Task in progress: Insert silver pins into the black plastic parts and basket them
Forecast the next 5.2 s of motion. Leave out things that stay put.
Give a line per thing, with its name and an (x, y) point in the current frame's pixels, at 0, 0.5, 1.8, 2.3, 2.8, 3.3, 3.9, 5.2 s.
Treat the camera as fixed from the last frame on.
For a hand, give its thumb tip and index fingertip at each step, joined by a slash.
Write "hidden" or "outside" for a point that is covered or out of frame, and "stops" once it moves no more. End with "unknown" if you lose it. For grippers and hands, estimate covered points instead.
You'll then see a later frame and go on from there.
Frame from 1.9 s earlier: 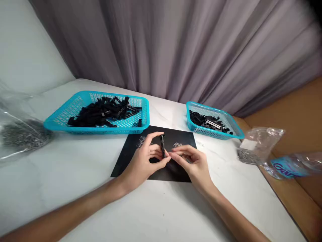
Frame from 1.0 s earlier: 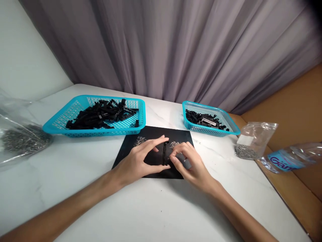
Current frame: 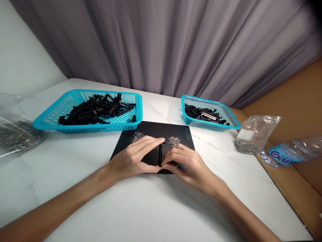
black plastic part: (160, 154) (160, 154) (159, 151) (158, 151) (157, 152) (159, 152) (188, 122) hidden
small flat-tipped metal tool: hidden hidden (168, 155) (166, 159) (164, 160) (188, 149) hidden hidden
left hand: (161, 162)/(169, 140) (161, 162)/(167, 140) (163, 161)/(164, 137) (163, 159)/(161, 140) (159, 160)/(159, 140) (163, 161)/(162, 139) (151, 138)/(154, 126) (136, 120)/(136, 127)
right hand: (166, 165)/(165, 169) (169, 164)/(164, 168) (175, 151)/(173, 156) (172, 152)/(169, 159) (169, 156)/(165, 163) (195, 136)/(187, 152) (194, 127)/(191, 125) (140, 174)/(138, 156)

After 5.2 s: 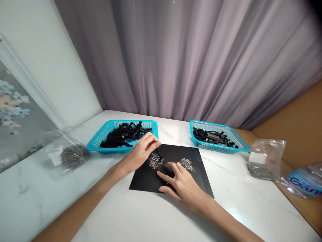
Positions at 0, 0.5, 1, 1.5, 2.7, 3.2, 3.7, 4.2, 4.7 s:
black plastic part: (158, 154) (168, 159) (171, 162) (178, 163) (178, 161) (175, 161) (175, 164) stops
left hand: (159, 143)/(158, 148) (167, 160)/(169, 161) (172, 168)/(171, 164) (173, 165)/(179, 163) (175, 163)/(175, 163) (177, 164)/(173, 161) (178, 166)/(175, 166) (181, 177)/(176, 161) (180, 178)/(177, 155)
right hand: (161, 190)/(158, 173) (165, 189)/(163, 173) (185, 166)/(181, 167) (187, 160)/(185, 161) (191, 158)/(186, 158) (190, 159)/(186, 163) (189, 161)/(187, 163) (184, 167)/(184, 170) (185, 168)/(184, 170)

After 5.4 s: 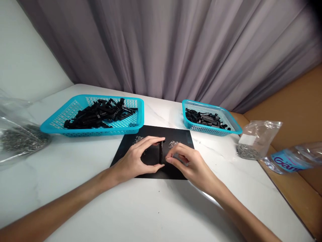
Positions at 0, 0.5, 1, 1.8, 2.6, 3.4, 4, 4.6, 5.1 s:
black plastic part: (161, 153) (161, 155) (161, 153) (164, 160) (162, 156) (160, 151) (160, 152) (159, 155) (159, 157)
small flat-tipped metal tool: hidden hidden hidden hidden hidden hidden (168, 158) (166, 164) (164, 166)
left hand: (161, 162)/(165, 140) (158, 164)/(166, 142) (160, 163)/(166, 141) (160, 167)/(170, 147) (159, 170)/(164, 142) (160, 166)/(162, 139) (163, 167)/(163, 144) (161, 170)/(162, 144) (161, 170)/(162, 146)
right hand: (170, 158)/(169, 163) (169, 165)/(164, 169) (167, 164)/(164, 167) (164, 173)/(166, 173) (165, 172)/(163, 172) (174, 152)/(171, 162) (171, 156)/(169, 157) (168, 163)/(165, 163) (166, 167)/(163, 167)

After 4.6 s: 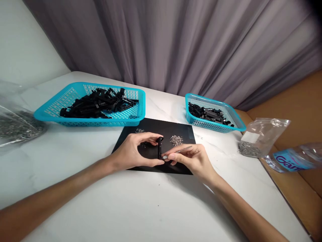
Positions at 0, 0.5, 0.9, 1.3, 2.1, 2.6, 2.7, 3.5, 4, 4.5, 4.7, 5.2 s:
black plastic part: (159, 149) (159, 151) (160, 148) (159, 142) (160, 142) (161, 143) (160, 143) (161, 144) (161, 145) stops
small flat-tipped metal tool: (167, 157) (164, 160) (175, 151) hidden hidden hidden hidden hidden hidden hidden hidden hidden
left hand: (161, 163)/(163, 138) (161, 164)/(163, 140) (161, 163)/(163, 139) (162, 155)/(161, 134) (163, 153)/(162, 134) (163, 156)/(162, 135) (164, 156)/(161, 136) (164, 157)/(162, 136) (165, 157)/(162, 137) (165, 159)/(164, 138) stops
right hand: (169, 156)/(165, 156) (167, 161)/(164, 160) (182, 141)/(174, 150) (191, 144)/(183, 139) (188, 136)/(181, 135) (189, 138)/(184, 136) (188, 141)/(181, 139) (190, 143)/(186, 143) (190, 147)/(190, 150) (185, 152)/(185, 153) (190, 150)/(184, 148) (192, 149)/(188, 153)

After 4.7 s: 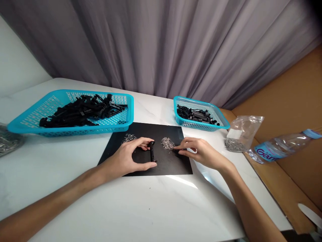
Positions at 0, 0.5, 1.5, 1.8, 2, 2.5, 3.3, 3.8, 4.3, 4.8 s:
black plastic part: (152, 152) (152, 152) (155, 158) (155, 159) (156, 160) stops
silver pin: hidden (176, 152) (162, 151) (163, 149) (163, 150) (160, 149) hidden hidden hidden hidden
left hand: (155, 164)/(154, 143) (156, 165)/(154, 143) (157, 173)/(158, 148) (158, 174)/(159, 149) (158, 176)/(160, 150) (160, 175)/(159, 153) (160, 175)/(159, 154) (160, 174)/(161, 154) (160, 174)/(160, 155) (159, 174)/(161, 153)
right hand: (179, 152)/(174, 151) (182, 151)/(178, 155) (167, 153)/(163, 154) (168, 150)/(164, 150) (166, 151)/(164, 151) (164, 149)/(164, 150) (162, 152)/(159, 154) (162, 155)/(157, 154) (159, 152)/(161, 151) (175, 137)/(167, 142)

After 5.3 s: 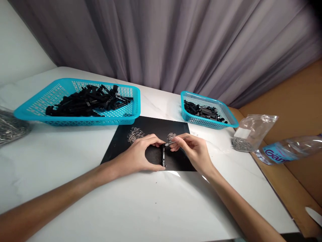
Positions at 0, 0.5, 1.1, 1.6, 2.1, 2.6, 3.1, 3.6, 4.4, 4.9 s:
black plastic part: (164, 156) (163, 155) (205, 112) (209, 113) stops
small flat-tipped metal tool: (169, 144) (177, 145) hidden hidden hidden hidden hidden hidden hidden hidden
black plastic part: hidden hidden hidden hidden hidden hidden hidden (119, 110) (134, 128) (130, 127)
left hand: (164, 168)/(166, 148) (164, 167)/(166, 147) (115, 107)/(114, 110) (122, 106)/(122, 98) (115, 108)/(114, 106) (116, 101)/(112, 105) (122, 115)/(127, 116) (124, 116)/(125, 116) (140, 126)/(143, 122) (143, 127)/(144, 118)
right hand: (176, 139)/(172, 142) (185, 132)/(179, 143) (204, 116)/(204, 115) (178, 134)/(176, 134) (174, 139)/(172, 140) (166, 145)/(164, 146) (170, 144)/(167, 144) (173, 143)/(170, 144) (142, 162)/(138, 147) (150, 154)/(151, 154)

